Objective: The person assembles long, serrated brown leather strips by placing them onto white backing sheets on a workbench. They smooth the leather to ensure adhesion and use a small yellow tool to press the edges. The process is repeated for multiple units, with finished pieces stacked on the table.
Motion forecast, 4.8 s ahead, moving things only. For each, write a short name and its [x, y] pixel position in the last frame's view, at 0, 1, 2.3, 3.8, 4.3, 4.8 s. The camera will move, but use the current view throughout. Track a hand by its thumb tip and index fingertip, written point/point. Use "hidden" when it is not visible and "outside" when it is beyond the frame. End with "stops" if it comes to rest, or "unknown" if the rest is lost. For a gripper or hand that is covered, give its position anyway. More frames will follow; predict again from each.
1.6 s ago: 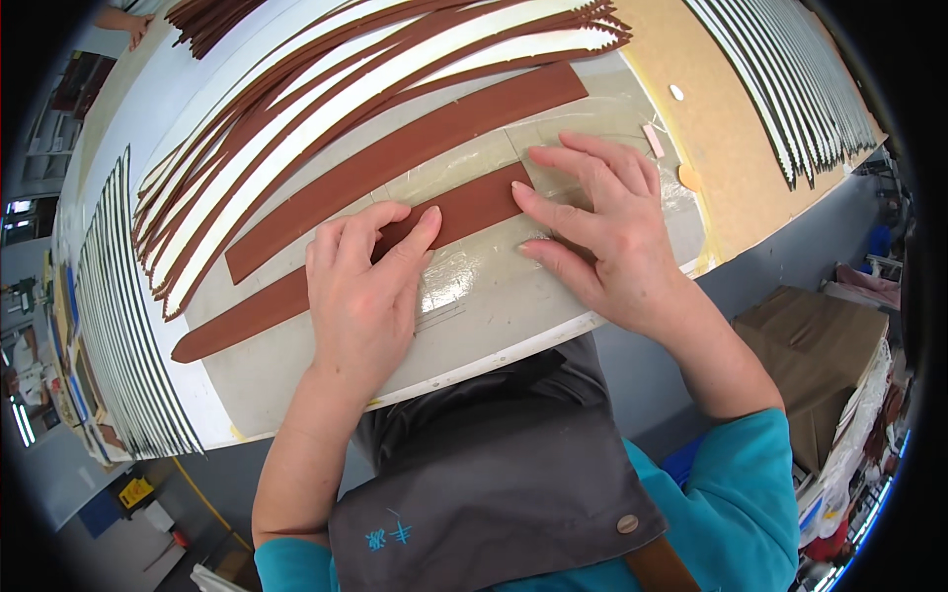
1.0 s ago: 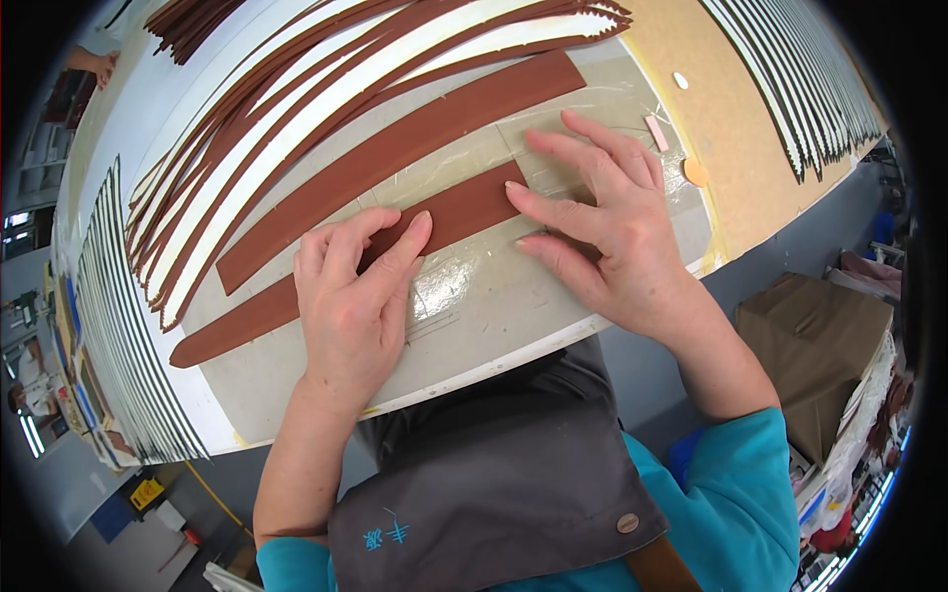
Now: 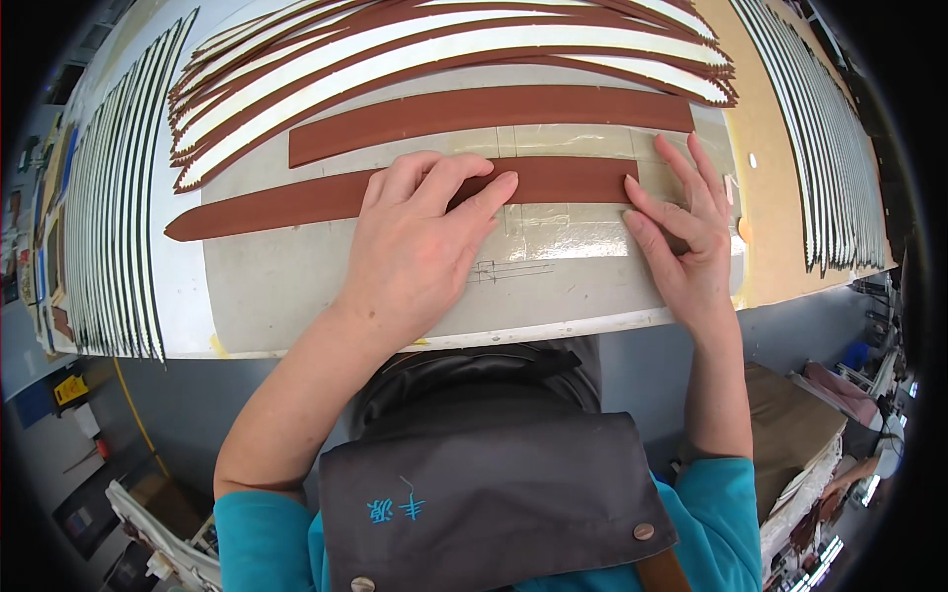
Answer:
brown leather strip with folded end: [415, 186] [445, 183] [392, 188] [386, 190] [398, 188] [404, 195]
small yellow-orange tool: [745, 231] hidden [526, 155] [524, 204] [765, 211] [767, 223]
left hand: [473, 225]/[511, 180] [457, 216]/[488, 180] [493, 224]/[516, 184] [485, 221]/[513, 181] [485, 218]/[503, 180] [550, 203]/[543, 155]
right hand: [630, 216]/[625, 185] [724, 215]/[733, 195] [542, 144]/[549, 146] [543, 195]/[552, 197] [766, 204]/[768, 199] [698, 242]/[698, 218]

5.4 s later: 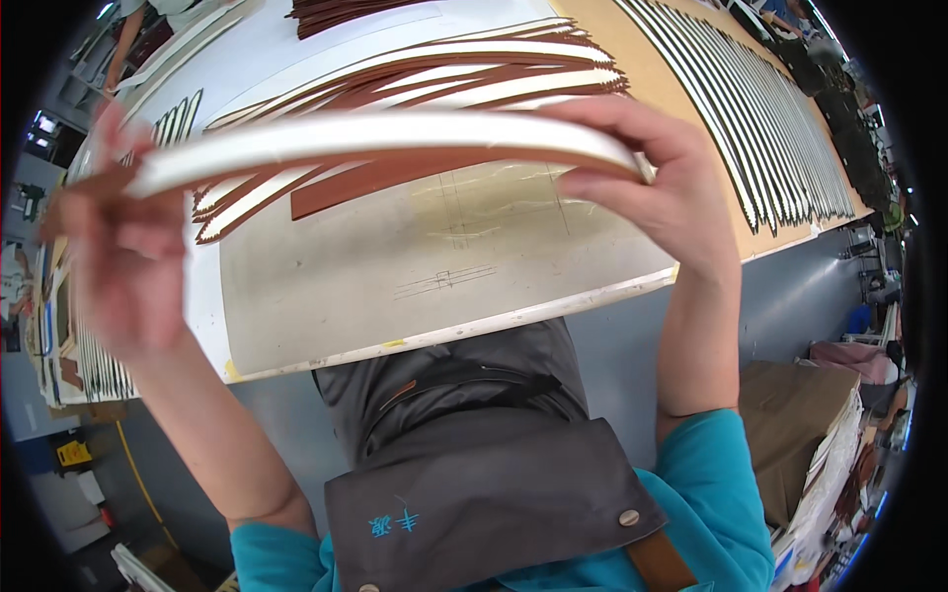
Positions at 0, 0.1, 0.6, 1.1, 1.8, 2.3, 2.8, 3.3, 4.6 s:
brown leather strip with folded end: [348, 138] [385, 204] [456, 224] [486, 209] [470, 218] [465, 222] [435, 220] [407, 223] [413, 227]
left hand: [93, 218]/[136, 122] [204, 236]/[211, 193] [344, 277]/[347, 240] [464, 268]/[483, 213] [513, 225]/[537, 203] [511, 224]/[540, 204] [527, 216]/[551, 201] [539, 199]/[528, 166] [478, 232]/[494, 207]
right hand: [547, 183]/[529, 102] [529, 212]/[509, 145] [604, 246]/[615, 203] [605, 234]/[624, 190] [611, 232]/[623, 190] [620, 199]/[626, 164] [568, 194]/[567, 185] [557, 204]/[548, 190] [544, 241]/[536, 200]

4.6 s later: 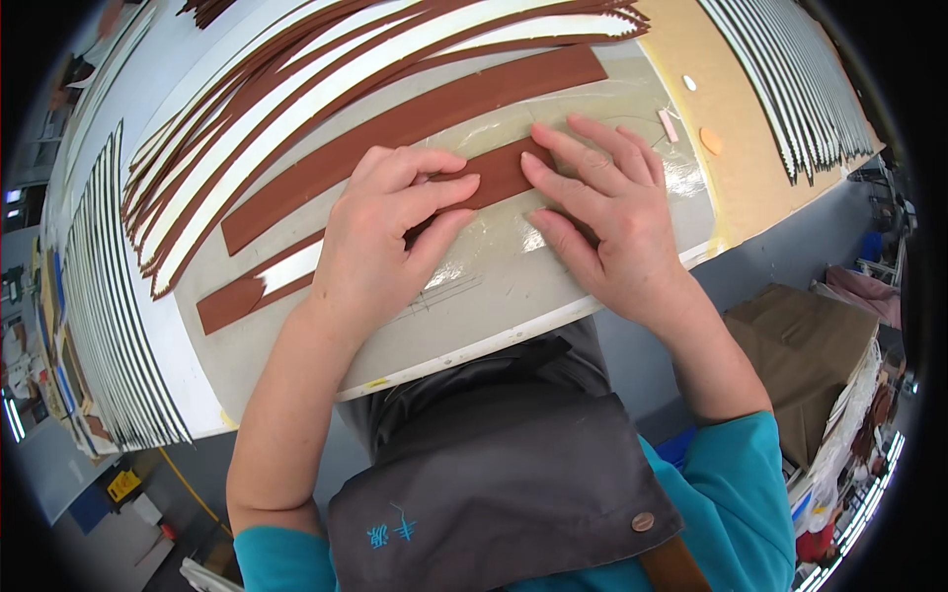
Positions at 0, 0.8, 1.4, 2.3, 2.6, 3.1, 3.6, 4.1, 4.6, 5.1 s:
brown leather strip with folded end: [370, 229] [362, 225] [345, 233] [363, 233] [367, 226] [377, 218] [380, 220] [365, 225] [350, 234] [349, 231]
left hand: [457, 217]/[472, 182] [439, 221]/[466, 186] [425, 260]/[433, 204] [428, 217]/[434, 172] [437, 227]/[441, 171] [440, 223]/[452, 173] [441, 227]/[448, 175] [445, 222]/[450, 174] [434, 212]/[445, 167] [392, 249]/[420, 204]
right hand: [545, 215]/[529, 164] [546, 210]/[528, 165] [564, 208]/[536, 162] [556, 195]/[546, 158] [558, 202]/[543, 163] [556, 202]/[542, 157] [541, 225]/[534, 152] [540, 218]/[537, 154] [556, 207]/[536, 161] [559, 207]/[540, 162]

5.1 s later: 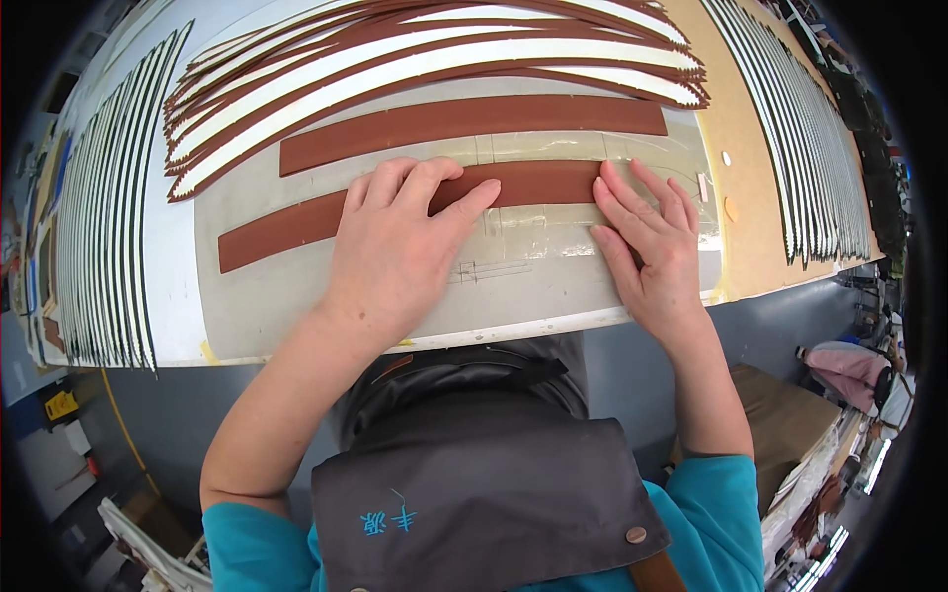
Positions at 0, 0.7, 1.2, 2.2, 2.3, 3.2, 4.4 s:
brown leather strip with folded end: [407, 194] [433, 192] [405, 207] [410, 199] [411, 198] [405, 197] [414, 203]
right hand: [598, 229]/[594, 186] [591, 241]/[586, 194] [591, 232]/[591, 191] [584, 242]/[593, 189] [585, 242]/[594, 189] [581, 227]/[589, 177] [714, 210]/[725, 199]

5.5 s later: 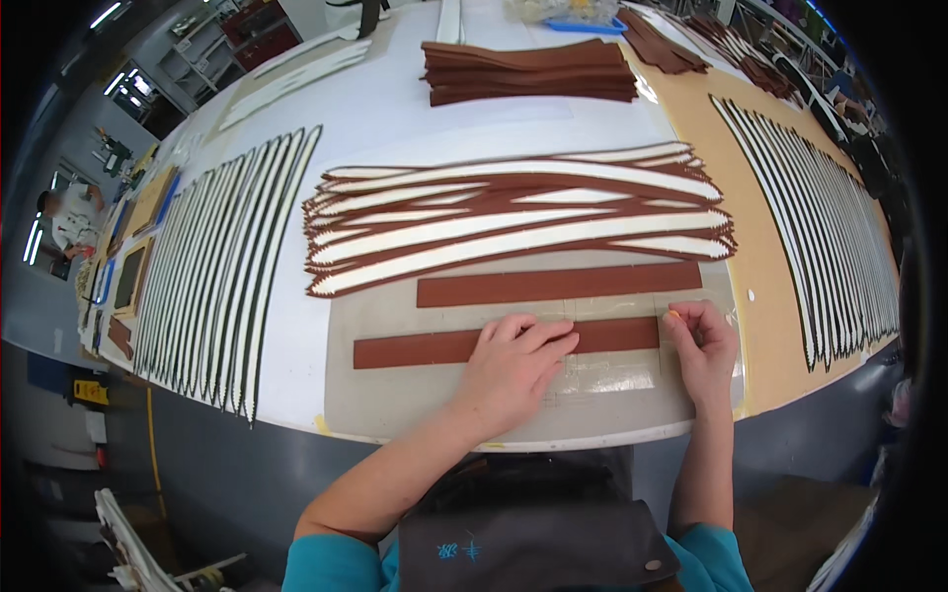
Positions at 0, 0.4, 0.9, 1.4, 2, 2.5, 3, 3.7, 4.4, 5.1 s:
small yellow-orange tool: [674, 315] [652, 321] [697, 290] [697, 287] [664, 310] [594, 323] [587, 320] [586, 320] [590, 317] [586, 352]
right hand: [669, 318]/[671, 311] [649, 327]/[651, 303] [689, 295]/[694, 279] [692, 288]/[691, 270] [655, 309]/[652, 306] [601, 319]/[605, 314] [595, 309]/[596, 307] [593, 309]/[592, 308] [598, 303]/[596, 302] [594, 344]/[594, 340]

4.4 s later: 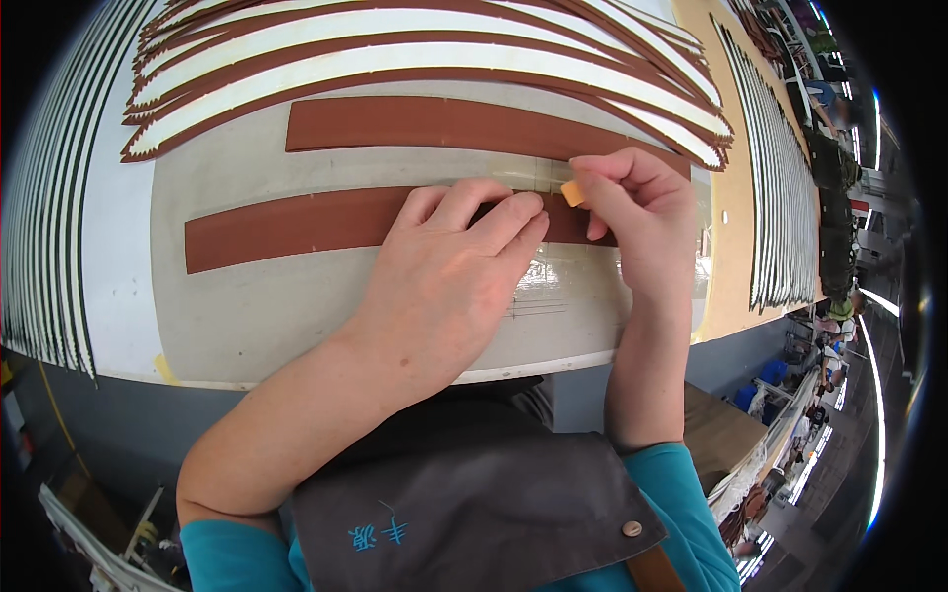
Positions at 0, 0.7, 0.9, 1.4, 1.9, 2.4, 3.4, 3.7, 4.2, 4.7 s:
brown leather strip with folded end: [422, 215] [419, 210] [419, 210] [424, 205] [429, 199] [510, 136] [501, 125] stops
small yellow-orange tool: [573, 192] [559, 241] [556, 244] [663, 232] hidden hidden hidden hidden hidden [733, 280]
pointed brown strip with white backing: [444, 55] [444, 55] [444, 55] [444, 55] [444, 55] [444, 55] [451, 69] [442, 60] [397, 179] [420, 180]
left hand: [506, 265]/[539, 221] [503, 269]/[540, 221] [503, 269]/[539, 220] [504, 263]/[537, 219] [214, 251]/[191, 205] [263, 143]/[264, 134] [424, 59]/[409, 46] [495, 26]/[514, 13] [205, 227]/[213, 172] [460, 305]/[495, 234]
right hand: [580, 174]/[575, 172] [564, 230]/[565, 224] [562, 230]/[562, 227] [674, 227]/[672, 216] [680, 250]/[692, 217] [679, 174]/[680, 170] [693, 156]/[699, 149] [667, 138]/[735, 75] [680, 239]/[715, 177] [624, 297]/[656, 256]

